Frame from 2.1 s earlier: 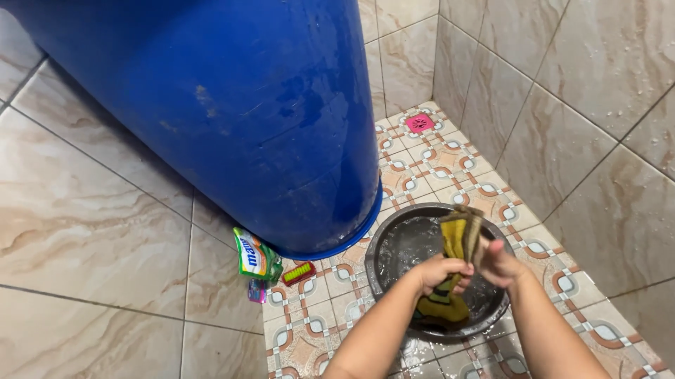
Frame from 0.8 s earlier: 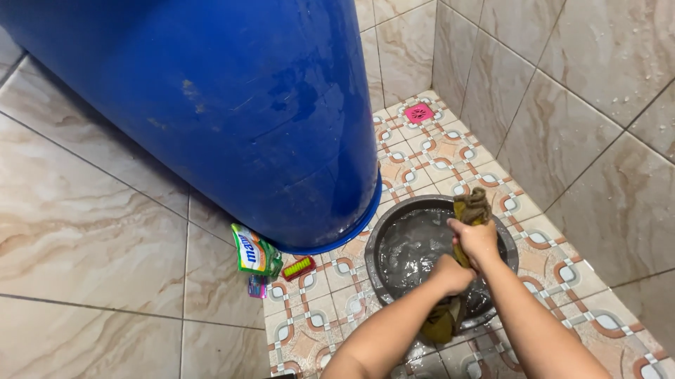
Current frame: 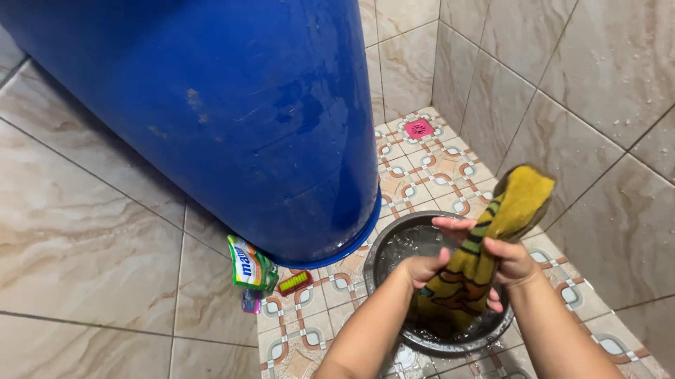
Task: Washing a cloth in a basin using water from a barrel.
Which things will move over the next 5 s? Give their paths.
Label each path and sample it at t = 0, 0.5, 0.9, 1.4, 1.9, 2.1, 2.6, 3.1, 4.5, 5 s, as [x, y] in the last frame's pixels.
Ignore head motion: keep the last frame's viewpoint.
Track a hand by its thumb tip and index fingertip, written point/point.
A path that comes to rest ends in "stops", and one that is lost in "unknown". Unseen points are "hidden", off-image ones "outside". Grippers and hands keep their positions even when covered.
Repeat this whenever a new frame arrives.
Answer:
yellow patterned cloth: [477, 258] [479, 252] [477, 244] [461, 273] [470, 270] [484, 249] [473, 265] [472, 264] [469, 259] [475, 247]
left hand: [442, 252]/[491, 283] [493, 295]/[485, 284] [473, 281]/[462, 280] [441, 249]/[483, 274] [486, 286]/[480, 278] [482, 278]/[469, 274] [484, 266]/[494, 254] [445, 279]/[483, 290] [469, 261]/[466, 248] [480, 288]/[444, 241]
right hand: [489, 242]/[448, 224] [462, 225]/[462, 230] [450, 233]/[457, 234] [482, 238]/[444, 218] [454, 228]/[457, 234] [456, 235]/[465, 238] [492, 253]/[449, 216] [486, 227]/[466, 198] [470, 248]/[443, 244] [458, 242]/[454, 232]

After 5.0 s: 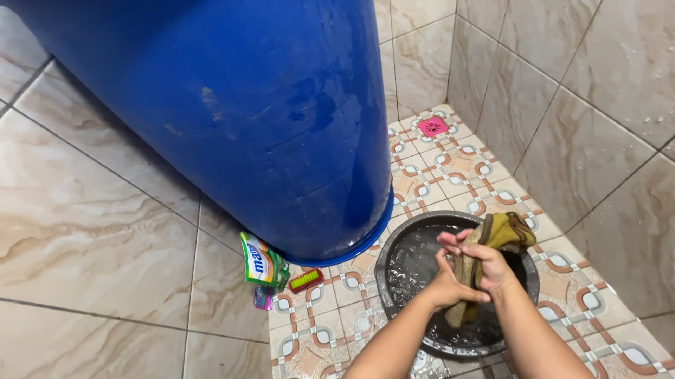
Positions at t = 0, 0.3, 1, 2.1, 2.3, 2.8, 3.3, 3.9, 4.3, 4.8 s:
yellow patterned cloth: [483, 253] [483, 244] [490, 243] [489, 243] [492, 235] [438, 229] [354, 220] [353, 212] [356, 207] [358, 208]
left hand: [488, 295]/[451, 247] [483, 292]/[466, 280] [459, 278]/[444, 253] [424, 252]/[434, 255] [437, 250]/[452, 257] [428, 197]/[444, 205] [352, 193]/[353, 183] [352, 179]/[342, 176] stops
right hand: [465, 247]/[461, 237] [446, 250]/[452, 258] [451, 251]/[451, 242] [450, 247]/[449, 250] [462, 243]/[461, 248] [450, 286]/[450, 262] [471, 295]/[477, 291] [475, 310]/[477, 308] [513, 320]/[543, 335] [526, 299]/[516, 317]

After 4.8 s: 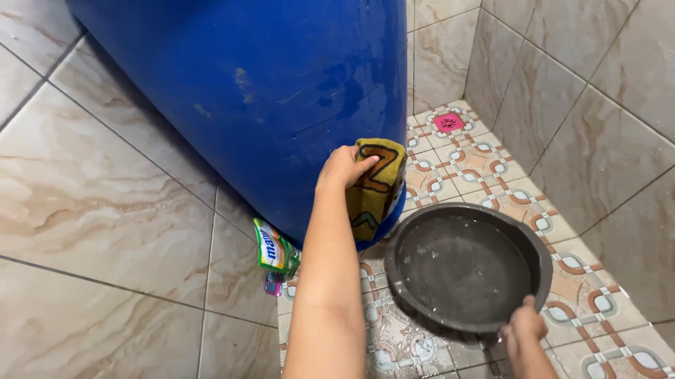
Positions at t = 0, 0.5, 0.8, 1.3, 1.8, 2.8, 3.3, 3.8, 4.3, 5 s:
yellow patterned cloth: [374, 189] [377, 191] [376, 188] [375, 191] [376, 185] [376, 192] [373, 203] stops
dark gray plastic basin: [468, 268] [465, 248] [465, 253] [458, 254] [442, 247] [445, 255] [442, 268] [437, 261] [481, 268] [491, 272]
left hand: [376, 160]/[363, 158] [379, 161]/[363, 161] [379, 159]/[364, 158] [378, 162]/[363, 161] [377, 162]/[363, 160] [380, 165]/[364, 164] [378, 171]/[361, 171] [378, 174]/[359, 176] [379, 175]/[359, 176] [374, 176]/[353, 178]
right hand: [530, 294]/[518, 310] [524, 253]/[520, 267] [527, 259]/[533, 272] [513, 258]/[521, 264] [490, 244]/[500, 248] [498, 247]/[507, 224] [489, 238]/[499, 226] [482, 229]/[491, 204] [541, 283]/[561, 290] [448, 309]/[458, 294]

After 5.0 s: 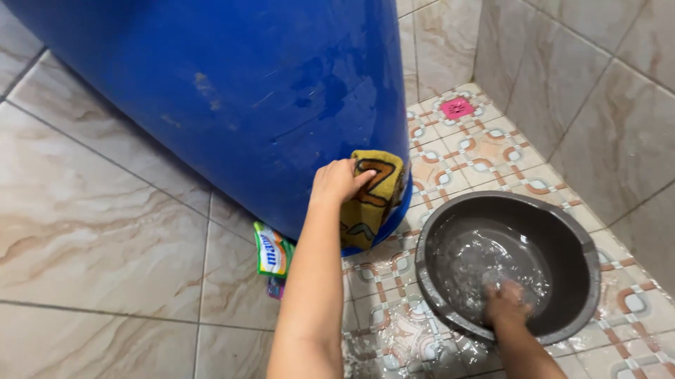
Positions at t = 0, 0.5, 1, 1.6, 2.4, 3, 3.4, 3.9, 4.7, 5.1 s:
yellow patterned cloth: [372, 198] [374, 198] [372, 203] [372, 204] [375, 204] [378, 206] [375, 203] [378, 205] [366, 214] [406, 216]
dark gray plastic basin: [507, 267] [505, 266] [483, 285] [491, 274] [518, 325] [583, 199] [553, 229] [520, 194] [469, 260] [448, 282]
left hand: [374, 174]/[353, 176] [375, 170]/[354, 175] [373, 175]/[354, 177] [374, 176]/[354, 178] [378, 176]/[358, 179] [380, 177]/[360, 180] [377, 174]/[358, 176] [379, 179]/[361, 181] [375, 180]/[351, 181] [420, 179]/[394, 187]
right hand: [461, 307]/[472, 291] [441, 310]/[445, 295] [439, 253]/[443, 254] [453, 227]/[456, 232] [511, 314]/[514, 290] [588, 168]/[608, 142] [568, 225]/[565, 201] [574, 180]/[607, 181] [470, 324]/[468, 297] [435, 254]/[475, 184]

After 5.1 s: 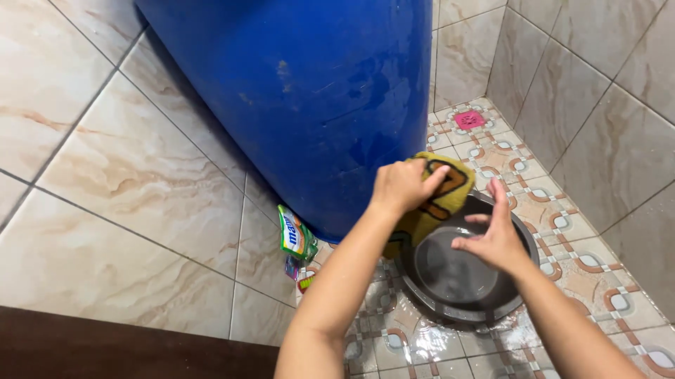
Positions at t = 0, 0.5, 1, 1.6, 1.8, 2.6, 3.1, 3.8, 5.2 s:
yellow patterned cloth: [430, 202] [465, 222] [451, 221] [436, 215] [433, 229] [432, 226] [434, 216] [434, 220] [431, 227]
dark gray plastic basin: [464, 259] [464, 259] [462, 264] [521, 187] [521, 179] [515, 178] [515, 180] [515, 183] [515, 192]
left hand: [447, 170]/[421, 177] [470, 186]/[452, 195] [456, 185]/[438, 194] [427, 190]/[425, 190] [424, 187]/[423, 189] [424, 189]/[422, 190] [425, 188]/[423, 190] [426, 189]/[425, 191] [423, 194]/[423, 195]
right hand: [452, 240]/[492, 181] [479, 225]/[500, 184] [494, 288]/[493, 299] [559, 212]/[572, 219] [554, 214]/[574, 223] [560, 222]/[572, 231] [559, 223]/[572, 232] [556, 225]/[572, 235] [553, 231]/[569, 241]

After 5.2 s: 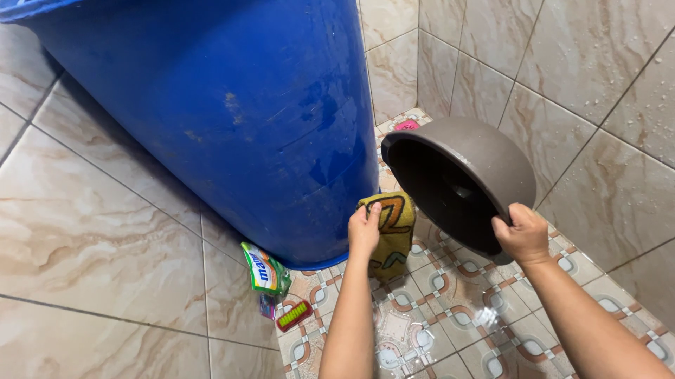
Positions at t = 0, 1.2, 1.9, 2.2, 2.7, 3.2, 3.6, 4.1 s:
yellow patterned cloth: [391, 234] [418, 214] [432, 241] [443, 246] [450, 247] [463, 228] [453, 244] [453, 249]
dark gray plastic basin: [459, 187] [454, 242] [450, 237] stops
left hand: [378, 203]/[378, 204] [397, 203]/[400, 192] [418, 234]/[424, 232] [416, 222]/[418, 234] [403, 219]/[408, 220] [390, 215]/[395, 215] [413, 246]/[400, 241] [404, 236]/[391, 231]
right hand: [499, 216]/[514, 222] [495, 266]/[498, 270] [454, 228]/[458, 228] [461, 221]/[461, 227] [512, 210]/[511, 216] [551, 197]/[551, 204] [495, 217]/[505, 213] [457, 222]/[460, 214]

